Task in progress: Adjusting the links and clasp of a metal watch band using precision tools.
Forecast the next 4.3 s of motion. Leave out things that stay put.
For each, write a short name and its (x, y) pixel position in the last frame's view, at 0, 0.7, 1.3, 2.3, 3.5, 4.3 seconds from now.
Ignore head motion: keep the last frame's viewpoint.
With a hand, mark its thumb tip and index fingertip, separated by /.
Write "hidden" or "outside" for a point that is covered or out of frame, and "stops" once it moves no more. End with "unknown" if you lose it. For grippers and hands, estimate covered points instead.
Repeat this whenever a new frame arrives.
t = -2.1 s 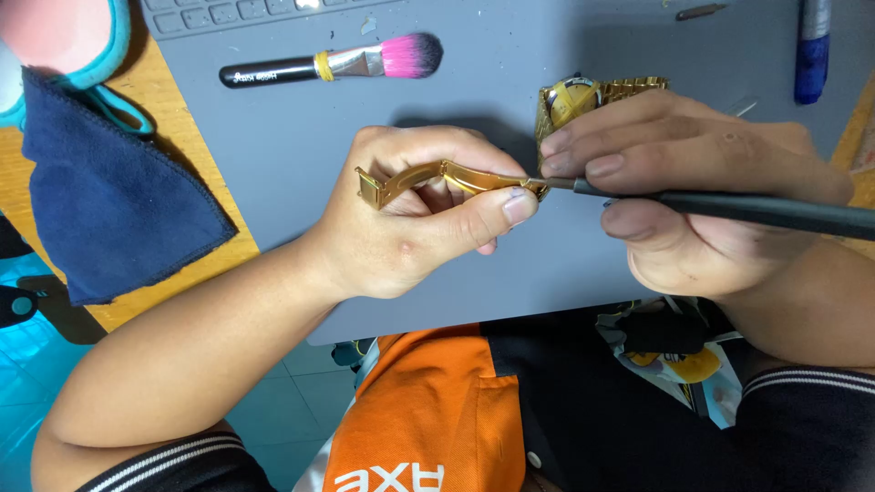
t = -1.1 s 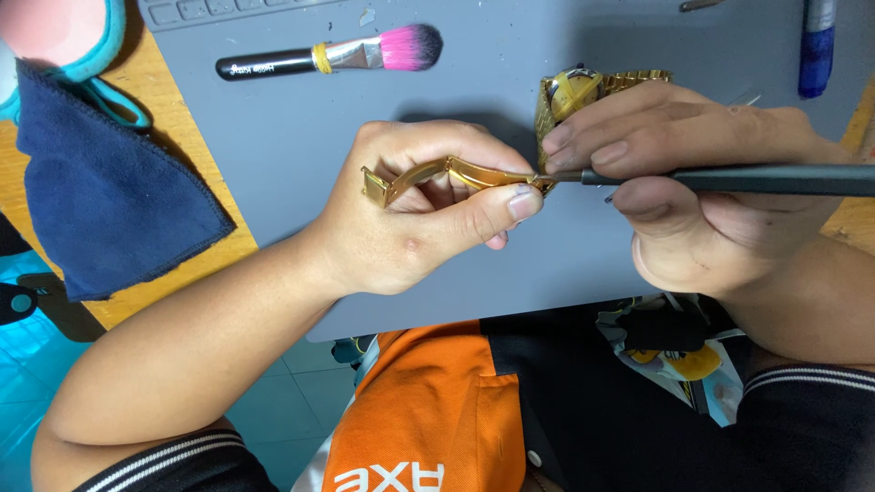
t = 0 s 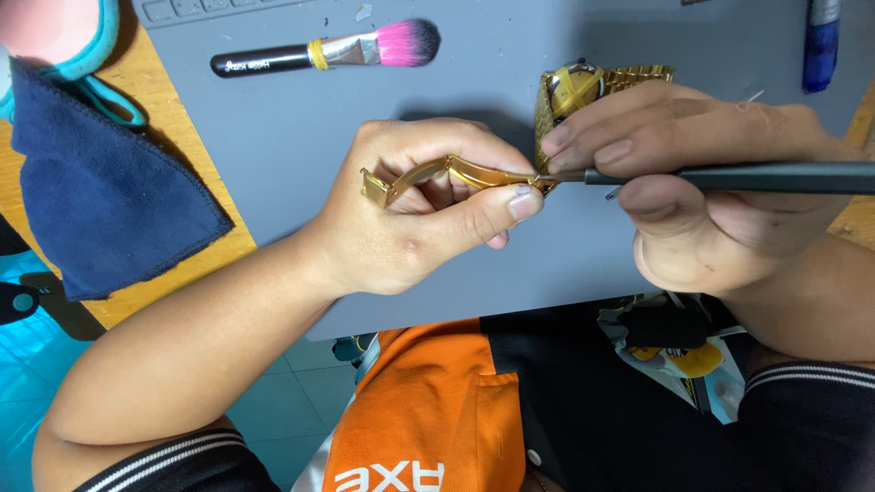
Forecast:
dark gray precision screwdriver: (725, 176) (722, 169) (718, 188) (710, 244) (700, 263) (695, 266)
left hand: (531, 201)/(526, 194) (528, 201)/(529, 194) (528, 195)/(524, 188) (521, 193)/(523, 181) (513, 196)/(522, 173) (521, 200)/(532, 182)
right hand: (653, 174)/(611, 166) (654, 179)/(610, 156) (639, 180)/(617, 161) (561, 220)/(614, 183) (564, 217)/(596, 195) (550, 227)/(593, 209)

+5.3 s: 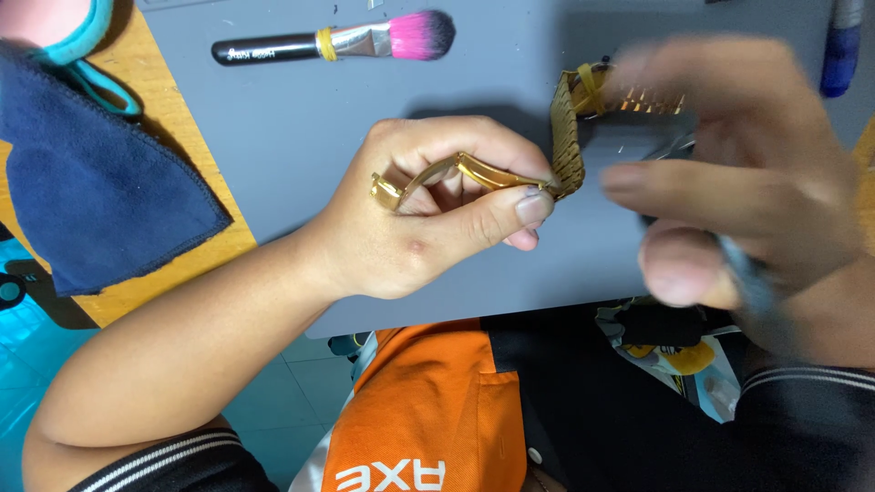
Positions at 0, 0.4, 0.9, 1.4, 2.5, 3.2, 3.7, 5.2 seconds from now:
gold metal-band wristwatch: (565, 139) (557, 137) (550, 140) (552, 136) (548, 129) (559, 146) (545, 155) (545, 152)
dark gray precision screwdriver: (738, 267) (650, 292) (622, 276) (617, 270) (599, 262) (623, 266) (598, 265) (646, 294)
left hand: (538, 208)/(545, 195) (537, 208)/(544, 195) (533, 203)/(538, 200) (508, 173)/(541, 171) (524, 183)/(535, 190) (483, 236)/(542, 180) (502, 211)/(499, 205) (539, 226)/(537, 239)
right hand: (672, 269)/(616, 187) (510, 233)/(561, 169) (535, 192)/(549, 165) (529, 196)/(556, 160) (531, 197)/(553, 161) (544, 211)/(571, 169) (528, 212)/(540, 180) (531, 221)/(556, 176)

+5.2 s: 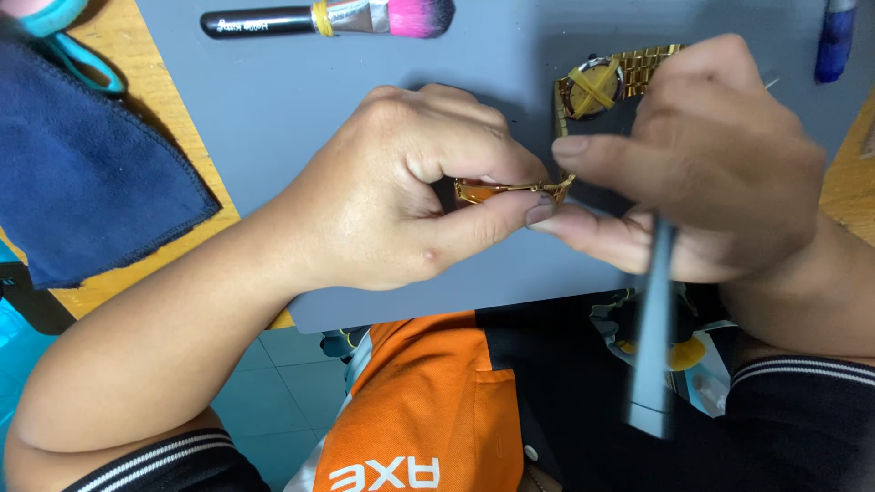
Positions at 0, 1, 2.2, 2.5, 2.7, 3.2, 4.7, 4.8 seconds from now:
gold metal-band wristwatch: (562, 116) (585, 102) (587, 96) (585, 96) (581, 97) (578, 97) (581, 106) (580, 104)
dark gray precision screwdriver: (659, 273) (748, 210) (734, 237) (723, 230) (718, 230) (718, 213) (714, 299) (713, 294)
right hand: (538, 199)/(566, 150) (602, 210)/(606, 181) (574, 203)/(578, 208) (594, 213)/(603, 209) (601, 219)/(602, 212) (608, 213)/(615, 199) (590, 272)/(566, 223) (586, 272)/(568, 225)

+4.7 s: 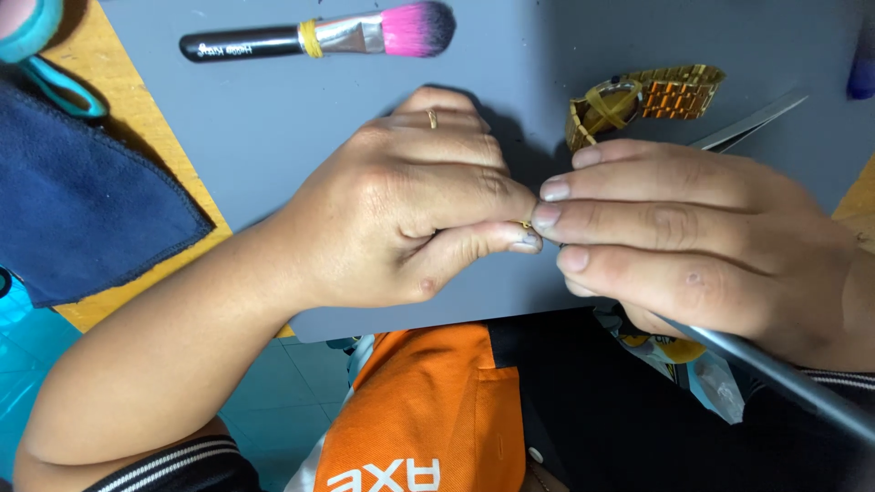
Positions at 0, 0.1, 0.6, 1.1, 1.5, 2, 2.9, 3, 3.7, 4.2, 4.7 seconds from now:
gold metal-band wristwatch: (580, 130) (578, 128) (575, 124) (569, 179) (542, 229) (551, 231) (551, 230) (552, 227) (567, 218) (568, 215) (558, 220)
dark gray precision screwdriver: (725, 344) (724, 338) (721, 338) (772, 276) (617, 267) (625, 266) (630, 261) (632, 260) (645, 260) (644, 254) (625, 256)
left hand: (531, 234)/(541, 227) (534, 232)/(539, 228) (537, 239)/(553, 224) (542, 230)/(541, 226) (551, 251)/(542, 248) (524, 232)/(536, 248) (522, 227)/(507, 254) (520, 218)/(507, 250) (536, 212)/(545, 223) (536, 210)/(556, 217) (555, 226)/(564, 225)
right hand: (590, 302)/(563, 251) (586, 301)/(565, 255) (593, 304)/(565, 255) (675, 250)/(642, 231) (542, 234)/(549, 199) (531, 239)/(555, 202) (536, 251)/(553, 199) (539, 246)/(549, 190) (572, 237)/(563, 187) (560, 224)/(564, 184) (559, 219)/(556, 191)

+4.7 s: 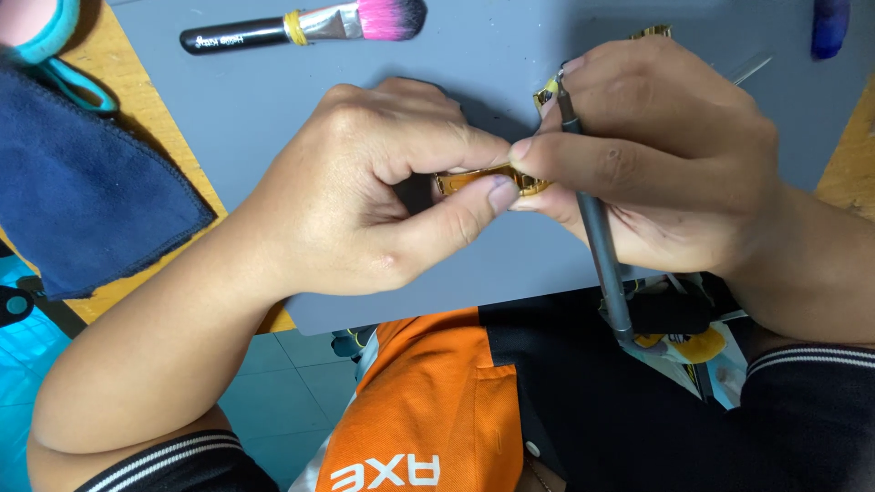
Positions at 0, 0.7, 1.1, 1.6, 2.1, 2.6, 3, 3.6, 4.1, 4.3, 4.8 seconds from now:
gold metal-band wristwatch: (526, 182) (520, 174) (521, 169) (523, 166) (508, 122) (487, 109) (488, 109) (478, 98) (474, 96) (474, 94) (471, 87)
dark gray precision screwdriver: (593, 215) (579, 206) (594, 196) (609, 192) (693, 171) (649, 269) (640, 269) (617, 262) (614, 256) (610, 254) (598, 260)
left hand: (520, 182)/(532, 185) (509, 166)/(446, 210) (500, 162)/(447, 221) (506, 157)/(435, 222) (476, 119)/(497, 157) (456, 101)/(487, 162) (459, 102)/(474, 174) (451, 90)/(466, 162) (447, 86)/(463, 165) (447, 83)/(458, 162) (443, 77)/(460, 157)
right hand: (529, 183)/(526, 159) (491, 168)/(508, 147) (499, 190)/(530, 141) (513, 186)/(522, 141) (603, 145)/(632, 69) (523, 193)/(530, 179) (515, 197)/(523, 184) (512, 166)/(512, 175) (516, 164)/(510, 173) (514, 165)/(509, 169) (505, 163)/(492, 165)

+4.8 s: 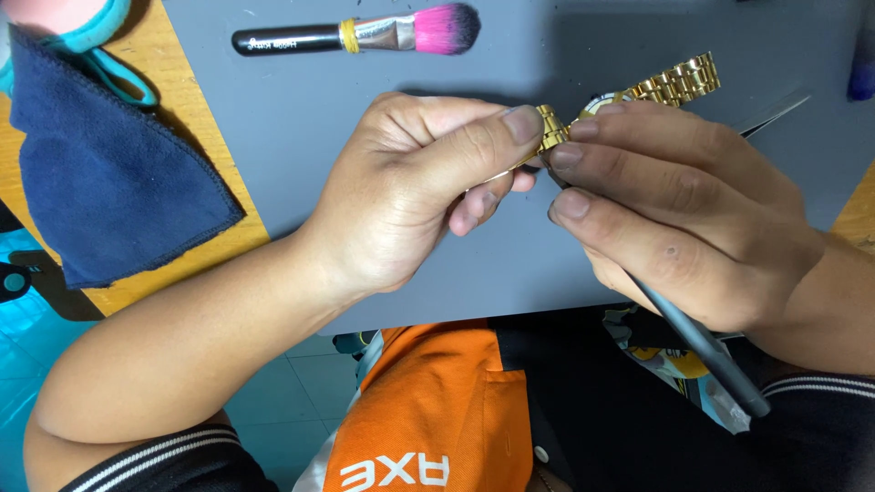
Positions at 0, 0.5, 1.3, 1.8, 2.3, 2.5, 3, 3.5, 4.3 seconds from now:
gold metal-band wristwatch: (551, 127) (551, 119) (550, 118) (555, 135) (587, 178) (603, 116) (589, 228) (588, 216) (599, 208)
dark gray precision screwdriver: (659, 301) (637, 312) (632, 307) (667, 301) (698, 259) (669, 272) (677, 261) (665, 253) (667, 248)
left hand: (528, 116)/(527, 190) (529, 105)/(480, 198) (528, 111)/(486, 197) (529, 126)/(557, 174) (582, 213)/(552, 254) (574, 234)/(593, 230) (560, 227)/(593, 225) (572, 207)/(565, 242) (561, 209)/(568, 211)
right hand: (566, 197)/(558, 200) (575, 205)/(557, 188) (564, 187)/(553, 179) (565, 192)/(577, 193) (608, 234)/(607, 188) (562, 240)/(578, 209) (581, 241)/(596, 198) (583, 223)/(584, 183) (584, 221)/(590, 175)

